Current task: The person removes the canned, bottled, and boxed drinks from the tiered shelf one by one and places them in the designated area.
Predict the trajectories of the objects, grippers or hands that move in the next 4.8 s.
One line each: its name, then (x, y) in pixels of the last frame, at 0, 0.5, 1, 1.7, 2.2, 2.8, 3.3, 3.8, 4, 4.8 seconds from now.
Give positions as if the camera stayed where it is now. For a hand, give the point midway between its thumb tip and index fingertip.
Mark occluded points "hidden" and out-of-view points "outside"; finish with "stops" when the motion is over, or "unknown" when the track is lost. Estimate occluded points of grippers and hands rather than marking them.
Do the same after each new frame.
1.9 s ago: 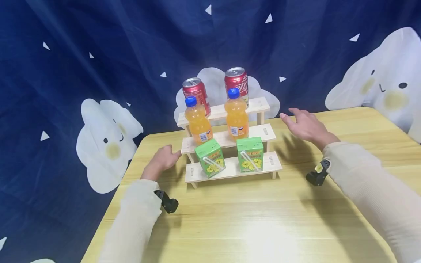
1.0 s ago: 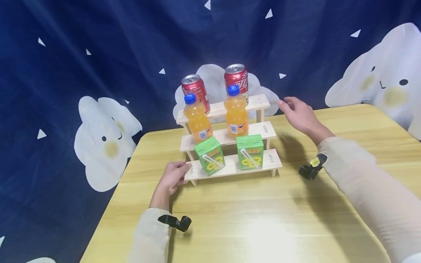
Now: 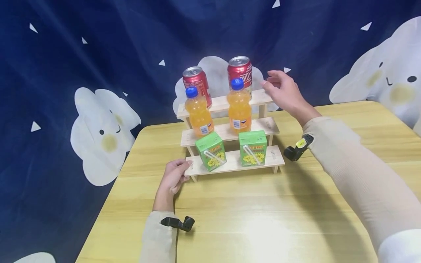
red cola can with yellow-black pattern: (240, 73) (240, 73) (240, 73) (240, 73) (241, 73) (251, 72) (271, 70) (296, 73) (309, 80) (337, 98)
right hand: (265, 74) (251, 67) (241, 69) (239, 70) (239, 71) (249, 66) (270, 61) (297, 64) (310, 70) (336, 90)

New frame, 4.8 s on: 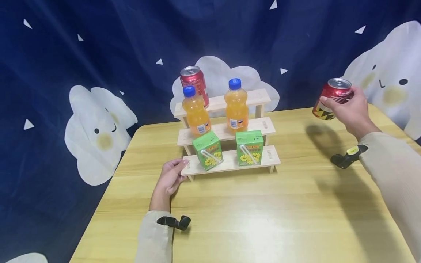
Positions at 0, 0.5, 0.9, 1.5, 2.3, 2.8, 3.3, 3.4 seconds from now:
red cola can with yellow-black pattern: (332, 99) (343, 110) (346, 119) (346, 122) (342, 122) (338, 121) (338, 121) hidden
right hand: (331, 91) (347, 103) (351, 112) (351, 114) (353, 103) (352, 67) (307, 51) (297, 49)

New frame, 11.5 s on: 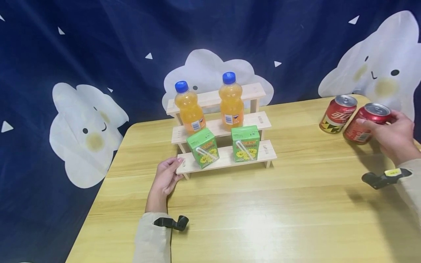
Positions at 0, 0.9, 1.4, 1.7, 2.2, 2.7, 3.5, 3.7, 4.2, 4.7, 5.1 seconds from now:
orange soda bottle with blue cap: (231, 102) (231, 102) (231, 102) (231, 102) (231, 102) (231, 102) (231, 101) (231, 100) (231, 101) (238, 99) (249, 97)
right hand: (366, 114) (371, 112) (377, 87) (351, 79) (297, 79) (260, 80) (224, 91) (224, 91) (224, 93) (232, 91) (245, 87)

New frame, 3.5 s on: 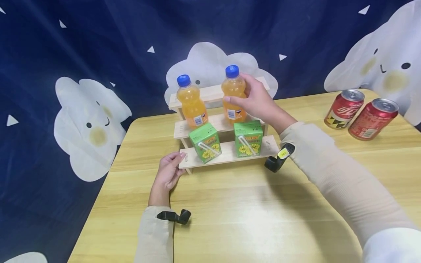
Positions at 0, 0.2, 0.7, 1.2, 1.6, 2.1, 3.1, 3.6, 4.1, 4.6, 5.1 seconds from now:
orange soda bottle with blue cap: (234, 96) (234, 96) (234, 96) (242, 94) (253, 92) (270, 89) (313, 101) (331, 109) (331, 112) (331, 114) (330, 115)
right hand: (227, 85) (227, 86) (227, 88) (235, 86) (248, 81) (266, 77) (313, 89) (330, 99) (332, 101) stops

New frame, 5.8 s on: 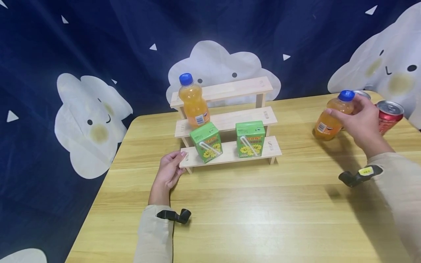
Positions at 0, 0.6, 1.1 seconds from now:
right hand: (338, 100) (344, 76) (329, 59)

